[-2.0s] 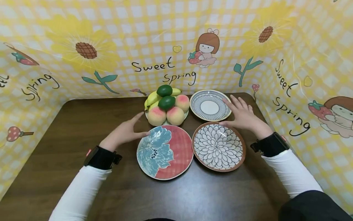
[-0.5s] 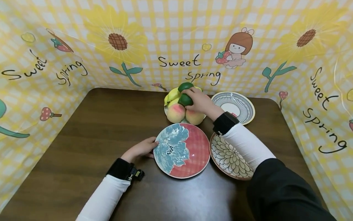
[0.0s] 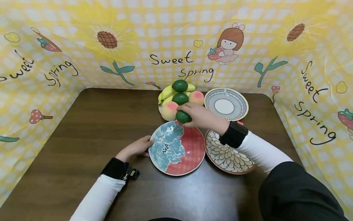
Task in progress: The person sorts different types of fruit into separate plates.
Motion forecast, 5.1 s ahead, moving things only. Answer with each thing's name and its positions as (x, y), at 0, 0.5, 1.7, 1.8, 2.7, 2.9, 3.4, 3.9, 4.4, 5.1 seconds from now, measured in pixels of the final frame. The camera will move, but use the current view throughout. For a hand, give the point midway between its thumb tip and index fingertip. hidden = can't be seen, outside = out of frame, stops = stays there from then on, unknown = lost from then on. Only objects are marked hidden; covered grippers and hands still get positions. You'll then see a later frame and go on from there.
green avocado: (184, 117) (182, 131) (187, 138) stops
green avocado: (180, 86) (180, 86) (180, 86) (180, 86) (178, 87) (177, 84) (176, 89) (180, 126) (187, 161) (186, 160)
right hand: (175, 118) (173, 132) (166, 88) (166, 84) (168, 87) (168, 85) (166, 91) (170, 129) (178, 165) (178, 164)

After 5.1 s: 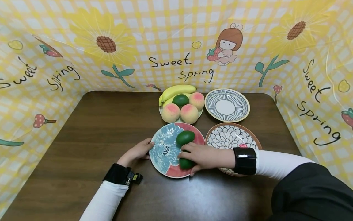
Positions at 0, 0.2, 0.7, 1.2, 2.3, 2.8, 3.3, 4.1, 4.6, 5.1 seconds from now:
green avocado: (180, 101) (180, 101) (180, 101) (178, 100) (177, 97) (176, 97) (169, 118) (166, 150) stops
right hand: (178, 166) (178, 163) (172, 96) (172, 101) (170, 99) (168, 99) (162, 119) (159, 151) stops

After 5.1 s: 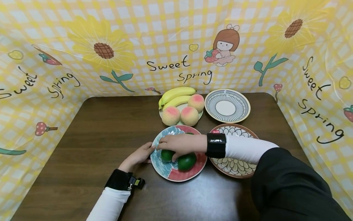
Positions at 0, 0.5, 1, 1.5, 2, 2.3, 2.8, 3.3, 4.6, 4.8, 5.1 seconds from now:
pink and yellow peach: (170, 115) (170, 115) (170, 115) (170, 115) (170, 115) (170, 115) (173, 116) (173, 115) (235, 146) (237, 157) (240, 161)
left hand: (152, 147) (152, 147) (152, 146) (152, 145) (150, 126) (166, 111) (175, 115) (173, 112) (235, 147) (238, 156) (242, 163)
right hand: (159, 154) (199, 128) (254, 138) (251, 151) stops

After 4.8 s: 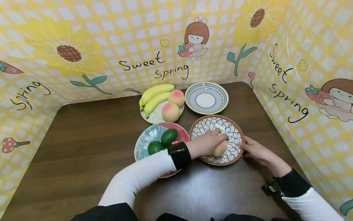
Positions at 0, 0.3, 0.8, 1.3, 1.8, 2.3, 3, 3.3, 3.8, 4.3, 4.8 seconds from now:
pink and yellow peach: (170, 112) (170, 112) (170, 112) (170, 112) (170, 112) (173, 112) (172, 112) (172, 110) (193, 110) (225, 120) (233, 128)
left hand: (219, 146) (223, 152) (224, 152) (207, 109) (173, 108) (174, 112) (172, 112) (172, 110) (193, 110) (224, 120) (231, 128)

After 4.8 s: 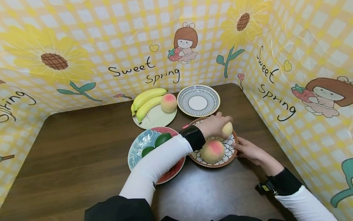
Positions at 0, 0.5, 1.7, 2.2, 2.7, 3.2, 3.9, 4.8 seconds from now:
pink and yellow peach: (169, 103) (169, 103) (169, 103) (169, 103) (171, 104) (171, 104) (177, 98) (202, 132)
left hand: (223, 130) (223, 134) (171, 79) (168, 96) (170, 103) (169, 102) (177, 97) (200, 133)

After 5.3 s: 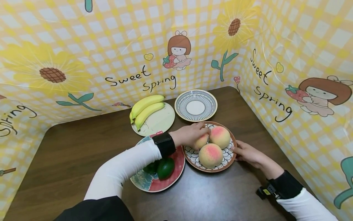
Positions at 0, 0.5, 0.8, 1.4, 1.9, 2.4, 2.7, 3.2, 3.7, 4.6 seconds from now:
yellow banana: (146, 101) (146, 101) (146, 101) (146, 101) (146, 101) (147, 102) (148, 101) (150, 99) (169, 88) (203, 106)
left hand: (198, 142) (199, 142) (198, 142) (150, 90) (137, 100) (142, 102) (142, 103) (143, 99) (162, 91) (195, 107)
right hand: (224, 144) (224, 144) (225, 143) (226, 109) (209, 106) (207, 108) stops

